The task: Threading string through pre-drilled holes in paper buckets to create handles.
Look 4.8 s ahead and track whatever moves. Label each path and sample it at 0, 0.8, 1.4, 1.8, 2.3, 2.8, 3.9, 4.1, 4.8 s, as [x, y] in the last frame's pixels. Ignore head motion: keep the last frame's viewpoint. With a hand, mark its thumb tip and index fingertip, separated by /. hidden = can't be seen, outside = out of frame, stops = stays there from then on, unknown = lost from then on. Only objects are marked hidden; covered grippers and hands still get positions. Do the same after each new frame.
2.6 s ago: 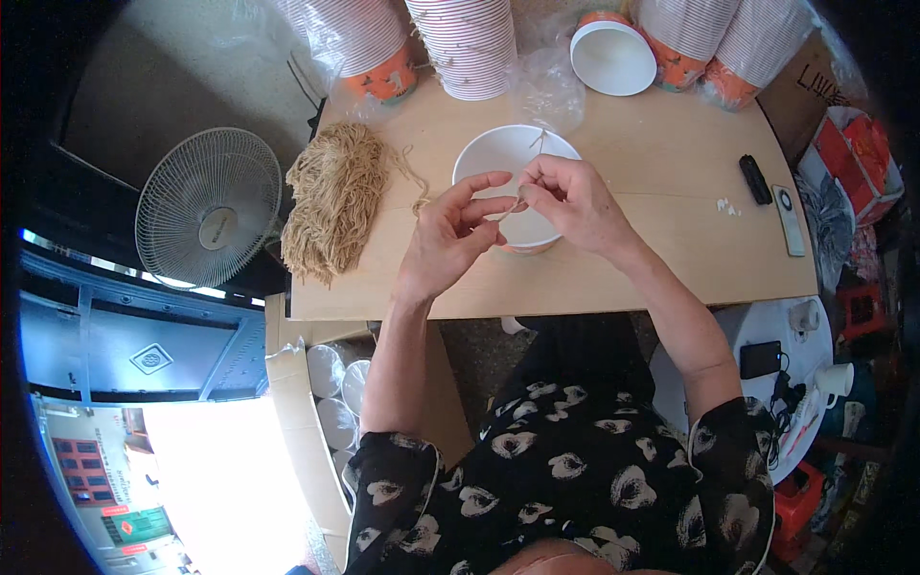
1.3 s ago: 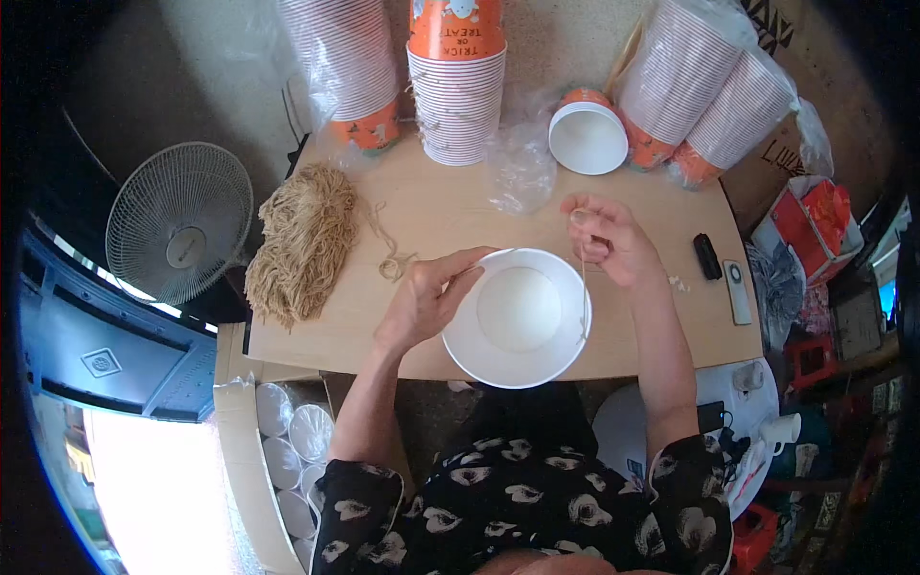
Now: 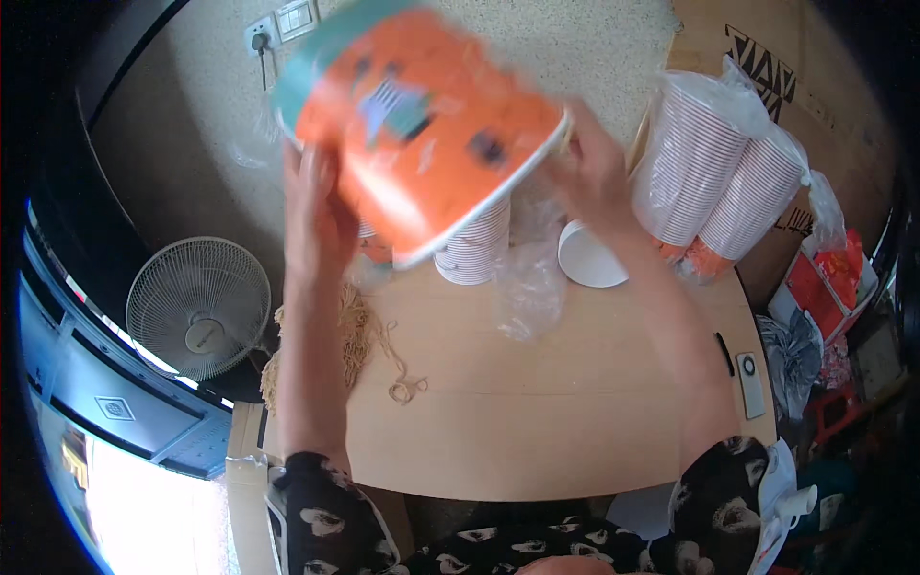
orange paper bucket: [424, 129] [468, 121] [463, 137] stops
orange paper bucket: [589, 256] [589, 256] [608, 254] [608, 280] [602, 307] [593, 367] [539, 405] [543, 401] [539, 410]
short stack of paper buckets: [604, 213] [604, 213] [604, 213] [614, 235] [602, 294] stops
left hand: [333, 144]/[338, 103] [490, 137]/[435, 84] [574, 251]/[566, 246] [571, 274]/[564, 268] [563, 297]/[563, 283] [529, 359]/[533, 330] [387, 368]/[385, 361] [389, 331]/[384, 327] [433, 399]/[431, 399]
right hand: [535, 138]/[540, 120] [620, 209]/[625, 200] [638, 261]/[650, 263] [641, 283]/[647, 278] [635, 309]/[643, 306] [602, 428]/[661, 340] [550, 455]/[566, 406] [552, 449]/[566, 407] [561, 479]/[570, 464]

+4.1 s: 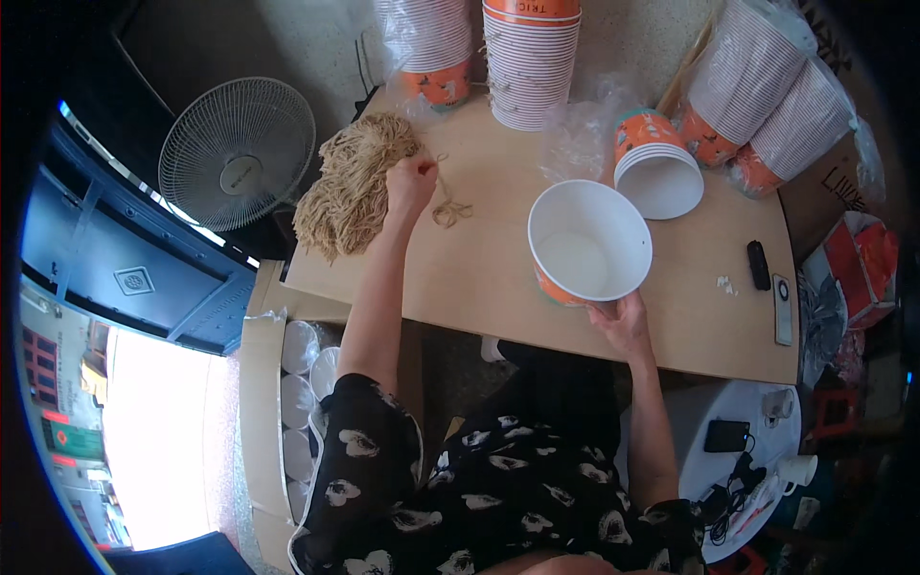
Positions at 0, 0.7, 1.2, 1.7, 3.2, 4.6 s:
piece of twine: hidden hidden hidden [439, 182] [538, 370] [619, 406]
loose tangle of twine: [450, 211] [450, 211] [450, 211] [450, 211] [516, 278] [435, 213]
left hand: [434, 167]/[430, 164] [476, 222]/[474, 224] [438, 165]/[429, 162] [440, 165]/[431, 166] [520, 318]/[525, 307] [418, 237]/[421, 222]
right hand: [588, 305]/[608, 262] [596, 336]/[607, 320] [546, 385]/[543, 380] [539, 389]/[537, 384] [589, 354]/[573, 361] [689, 389]/[678, 387]

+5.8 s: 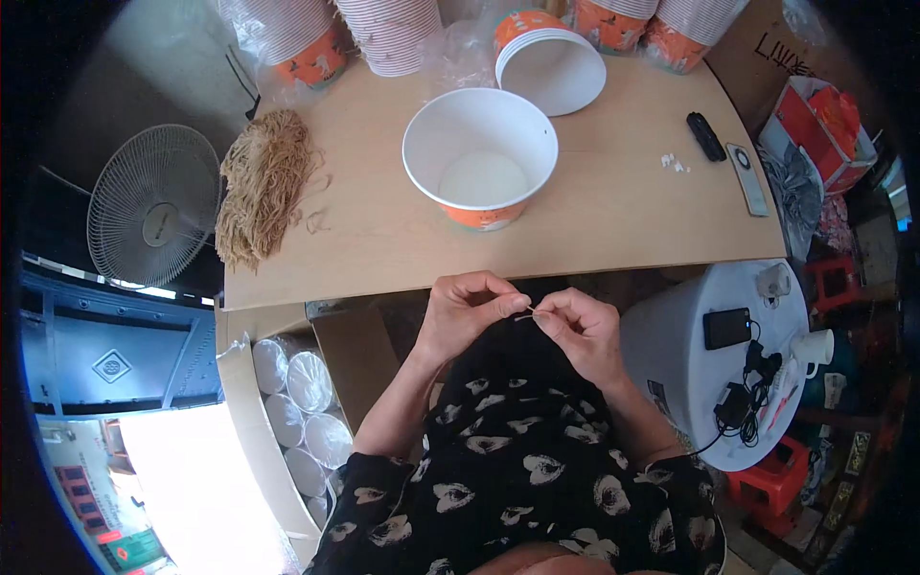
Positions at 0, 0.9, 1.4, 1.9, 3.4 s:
orange paper bucket: [480, 158] [480, 158] [470, 180] [468, 179] [408, 184]
piece of twine: [529, 312] [554, 286] [531, 217] [535, 217] [561, 270]
left hand: [520, 299]/[517, 296] [495, 257]/[506, 229] [468, 228]/[464, 208] [483, 239]/[485, 220] [534, 215]/[531, 205]
right hand: [541, 315]/[543, 314] [561, 288]/[562, 286] [533, 228]/[536, 218] [536, 226]/[536, 219] [532, 223]/[532, 212]

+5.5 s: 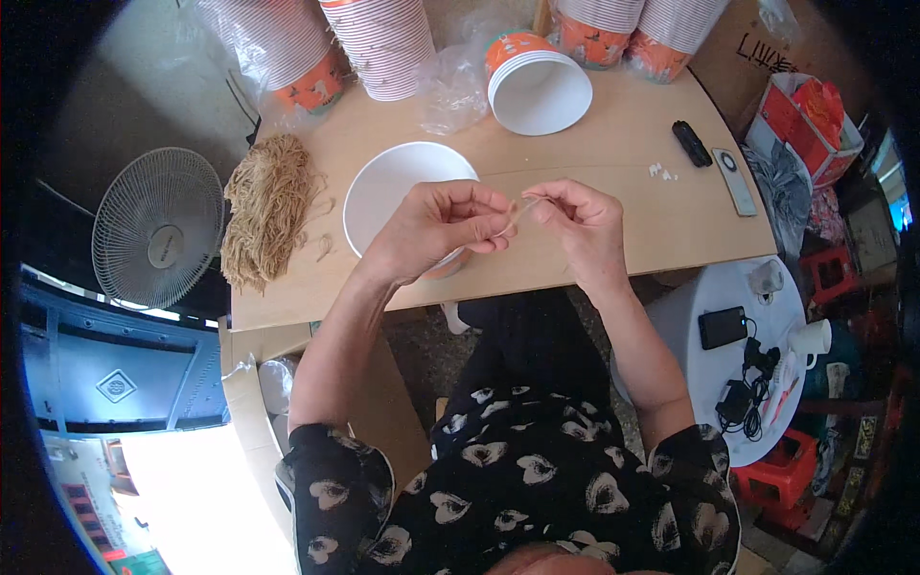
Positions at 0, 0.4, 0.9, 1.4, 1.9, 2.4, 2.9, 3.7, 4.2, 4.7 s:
piece of twine: [523, 210] [528, 207] [515, 207] [521, 206] [526, 206] [538, 243] [517, 238] [518, 227] [536, 259] [507, 292]
left hand: [499, 226]/[512, 212] [497, 225]/[505, 215] [502, 213]/[512, 189] [499, 214]/[500, 211] [499, 230]/[503, 221] [497, 222]/[503, 215] [493, 230]/[494, 220] [483, 245]/[508, 202] [488, 252]/[494, 242] [381, 220]/[358, 173]
right hand: [530, 208]/[525, 197] [538, 202]/[534, 194] [523, 207]/[516, 201] [513, 221]/[513, 223] [515, 213]/[516, 226] [537, 202]/[520, 215] [509, 231]/[505, 222] [530, 209]/[526, 207] [552, 268]/[557, 268] [587, 329]/[582, 329]

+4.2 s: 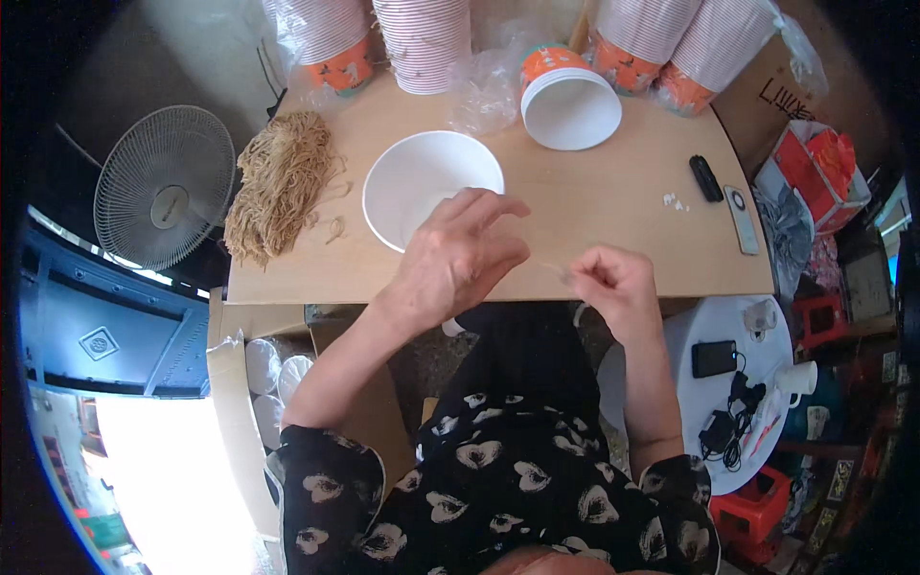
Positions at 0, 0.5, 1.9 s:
piece of twine: [553, 270] [523, 298] [430, 286]
left hand: [509, 257]/[517, 247] [404, 210]/[389, 159] [490, 337]/[488, 333]
right hand: [568, 281]/[573, 281] [597, 343]/[591, 343] [536, 321]/[529, 320]

